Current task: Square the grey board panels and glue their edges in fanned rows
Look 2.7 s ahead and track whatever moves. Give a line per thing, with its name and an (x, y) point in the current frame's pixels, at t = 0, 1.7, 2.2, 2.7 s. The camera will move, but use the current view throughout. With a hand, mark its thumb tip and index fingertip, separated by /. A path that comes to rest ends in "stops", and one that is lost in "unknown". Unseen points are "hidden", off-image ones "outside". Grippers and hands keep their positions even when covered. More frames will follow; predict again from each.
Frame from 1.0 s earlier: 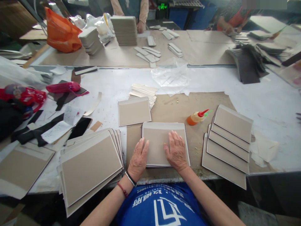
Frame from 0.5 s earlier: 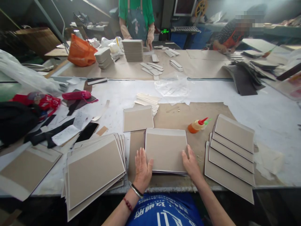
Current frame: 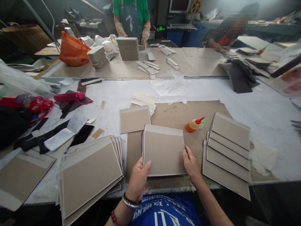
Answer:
grey board panel with tan facing: (164, 151) (133, 116) (134, 114) (136, 112)
left hand: (152, 160)/(152, 154) (122, 120)/(121, 122) unknown
right hand: (184, 150)/(184, 145) (187, 145)/(186, 146) (196, 161)/(192, 161) (188, 160)/(187, 154)

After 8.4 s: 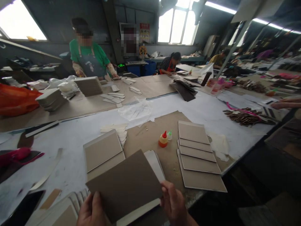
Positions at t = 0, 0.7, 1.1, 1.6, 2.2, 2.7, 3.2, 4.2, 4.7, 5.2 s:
grey board panel with tan facing: (126, 186) (138, 185) stops
left hand: (97, 192)/(93, 193) (112, 190)/(113, 186) (115, 188)/(115, 185) (116, 186)/(115, 186) (117, 187)/(116, 188) stops
right hand: (163, 189)/(157, 185) (161, 184)/(166, 189) stops

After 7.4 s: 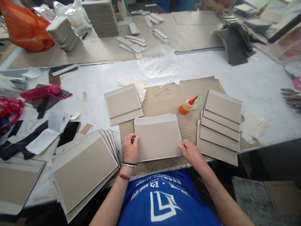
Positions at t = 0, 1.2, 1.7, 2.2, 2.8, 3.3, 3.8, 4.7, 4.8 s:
grey board panel with tan facing: (158, 137) (158, 137) (158, 138) (158, 137) (158, 137) (158, 137) (157, 138) (150, 134) (157, 129)
left hand: (138, 137)/(137, 136) (144, 139)/(141, 131) (147, 140)/(140, 131) (156, 144)/(151, 131) (161, 148)/(156, 132) (160, 147)/(156, 131) (139, 146)/(134, 138) unknown
right hand: (180, 145)/(183, 149) (181, 146)/(185, 150) (181, 145)/(185, 150) (181, 146)/(185, 150) (182, 142)/(185, 144) (159, 138)/(160, 126) (180, 136)/(179, 132) (182, 141)/(183, 130) (188, 140)/(189, 129)

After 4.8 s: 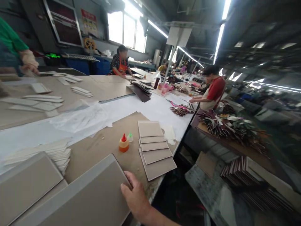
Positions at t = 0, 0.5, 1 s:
grey board panel with tan facing: (82, 201) (86, 215) (70, 189)
right hand: (121, 186)/(121, 172) (122, 186)/(118, 188) (123, 167)/(120, 174)

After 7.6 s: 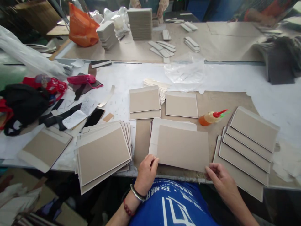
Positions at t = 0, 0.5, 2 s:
tan facing sheet: (182, 148) (176, 146) (173, 144)
left hand: (157, 158)/(156, 165) (152, 154)/(151, 160) (150, 153)/(147, 159)
right hand: (205, 167)/(208, 168) (198, 164)/(201, 165) (195, 162)/(198, 165)

